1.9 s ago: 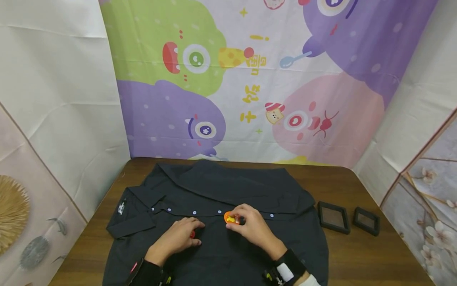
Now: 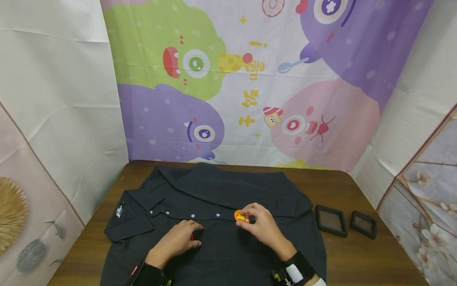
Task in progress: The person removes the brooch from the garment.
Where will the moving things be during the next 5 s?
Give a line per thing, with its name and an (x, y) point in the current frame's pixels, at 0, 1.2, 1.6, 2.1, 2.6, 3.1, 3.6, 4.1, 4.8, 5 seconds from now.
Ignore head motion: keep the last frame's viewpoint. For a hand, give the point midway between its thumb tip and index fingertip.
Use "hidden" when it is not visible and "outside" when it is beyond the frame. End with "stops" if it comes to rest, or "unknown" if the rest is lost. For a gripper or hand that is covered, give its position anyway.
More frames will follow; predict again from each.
orange and yellow round brooch: (240, 216) (248, 214) (254, 213) (257, 214) (259, 215) (261, 215) (265, 213) (270, 212) (277, 210) (278, 210)
right hand: (235, 216) (243, 214) (247, 214) (251, 214) (254, 214) (255, 214) (259, 213) (263, 211) (270, 210) (271, 209)

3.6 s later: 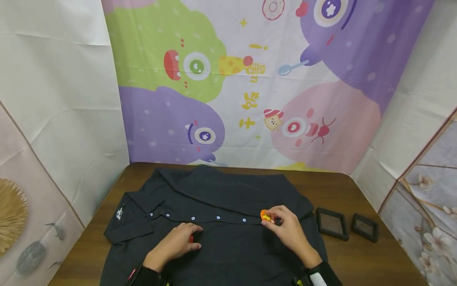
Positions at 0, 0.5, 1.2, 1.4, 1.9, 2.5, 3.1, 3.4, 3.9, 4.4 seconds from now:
orange and yellow round brooch: (266, 215) (270, 214) (277, 213) (279, 212) (282, 212) (286, 212) (293, 211) (295, 212) (299, 212) (305, 212)
right hand: (260, 215) (264, 213) (270, 212) (272, 211) (275, 211) (279, 210) (285, 210) (288, 209) (291, 210) (297, 209)

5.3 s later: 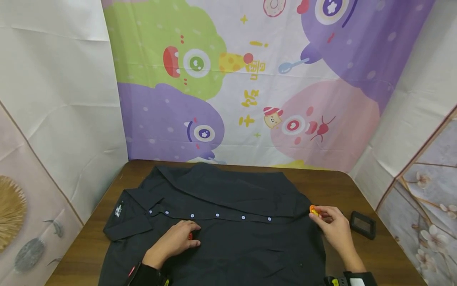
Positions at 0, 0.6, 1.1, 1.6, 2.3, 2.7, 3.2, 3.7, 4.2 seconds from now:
orange and yellow round brooch: (314, 211) (319, 212) (325, 211) (328, 208) (339, 207) (346, 209) (350, 214) (356, 214) (360, 215)
right hand: (306, 207) (311, 208) (315, 208) (318, 206) (329, 205) (336, 207) (341, 211) (346, 211) (350, 211)

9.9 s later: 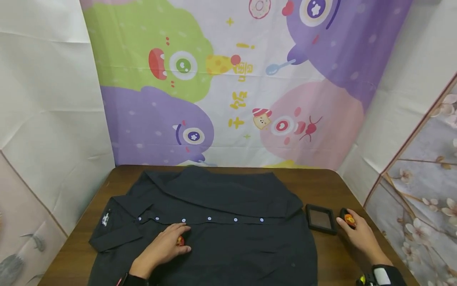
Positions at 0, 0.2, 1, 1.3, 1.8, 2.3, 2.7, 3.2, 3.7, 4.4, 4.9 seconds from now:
left hand: (191, 235) (190, 234) (189, 230) (188, 229) (188, 229) (187, 229) (187, 229) (186, 230) stops
right hand: (335, 210) (334, 210) (330, 210) (325, 208) (318, 205) (311, 204) (302, 204) (293, 205) (285, 206) (278, 207) (273, 204)

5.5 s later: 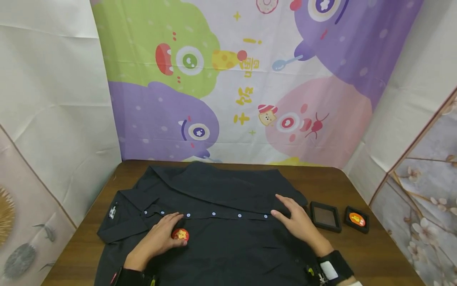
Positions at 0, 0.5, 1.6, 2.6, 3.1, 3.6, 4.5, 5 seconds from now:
right hand: (269, 200) (256, 202) (240, 201) (228, 206) (223, 208) (218, 209) (208, 215) (204, 217)

